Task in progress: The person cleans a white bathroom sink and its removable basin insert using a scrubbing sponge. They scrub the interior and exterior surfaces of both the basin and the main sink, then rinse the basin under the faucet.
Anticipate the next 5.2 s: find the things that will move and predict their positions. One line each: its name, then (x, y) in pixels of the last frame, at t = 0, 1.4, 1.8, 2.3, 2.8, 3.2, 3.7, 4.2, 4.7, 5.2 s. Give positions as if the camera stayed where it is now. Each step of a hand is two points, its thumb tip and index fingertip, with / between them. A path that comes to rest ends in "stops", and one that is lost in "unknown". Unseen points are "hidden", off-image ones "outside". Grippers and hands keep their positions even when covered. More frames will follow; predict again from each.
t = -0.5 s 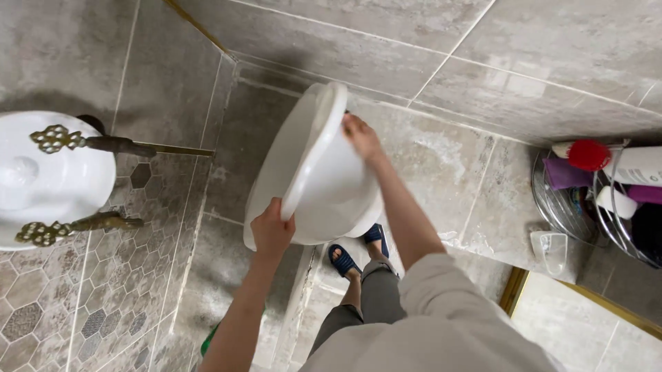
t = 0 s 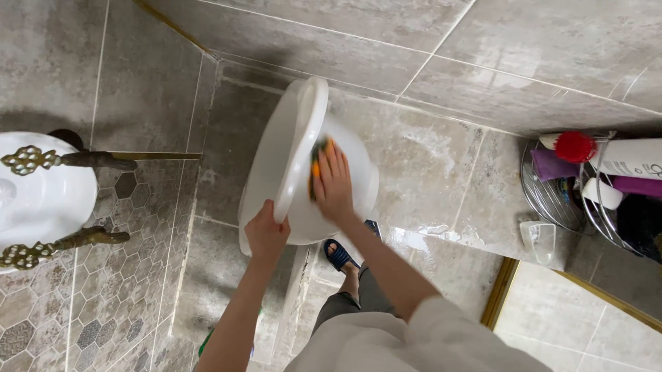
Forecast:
white plastic basin: (308, 167) (264, 177) (248, 194) (201, 215) (114, 261) (214, 214) (267, 179) (232, 187) (157, 208) outside
green and orange scrubbing sponge: (320, 167) (305, 138) (344, 202) (297, 158) (325, 226) (320, 170) (257, 154) (282, 181) (256, 202) (225, 228)
left hand: (281, 218)/(276, 213) (268, 218)/(250, 205) (272, 248)/(272, 237) (310, 266)/(311, 262) (304, 258)/(304, 262) (277, 250)/(262, 235) (256, 241)/(247, 238) (277, 252)/(259, 242) (299, 293)/(293, 272) (298, 285)/(294, 276)
right hand: (318, 173)/(321, 149) (305, 156)/(307, 138) (350, 199)/(348, 195) (307, 156)/(299, 159) (309, 234)/(313, 235) (326, 182)/(306, 164) (259, 166)/(251, 144) (288, 194)/(281, 175) (240, 126)/(238, 129) (301, 131)/(289, 131)

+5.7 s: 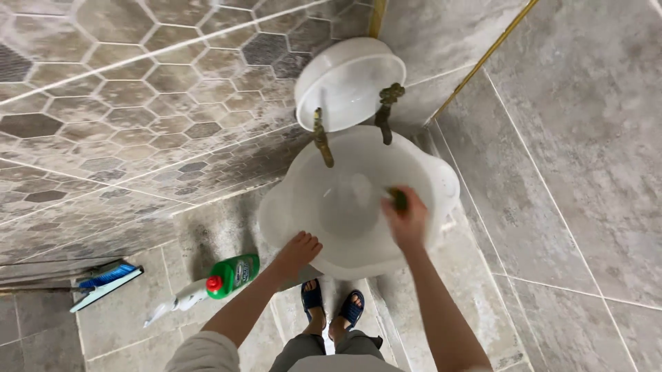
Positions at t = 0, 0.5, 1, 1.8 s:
white plastic basin: (357, 202) (308, 200) (296, 181) (296, 181)
green and orange scrubbing sponge: (397, 199) (326, 144) (324, 147) (316, 168)
ornate brass faucet handle: (319, 120) (331, 131) (327, 131) (332, 125)
left hand: (308, 252)/(314, 250) (288, 275)/(295, 257) (291, 270)/(296, 257) (301, 213)/(299, 203)
right hand: (384, 198)/(394, 189) (321, 134)/(331, 131) (320, 137)/(319, 137) (314, 158)/(320, 162)

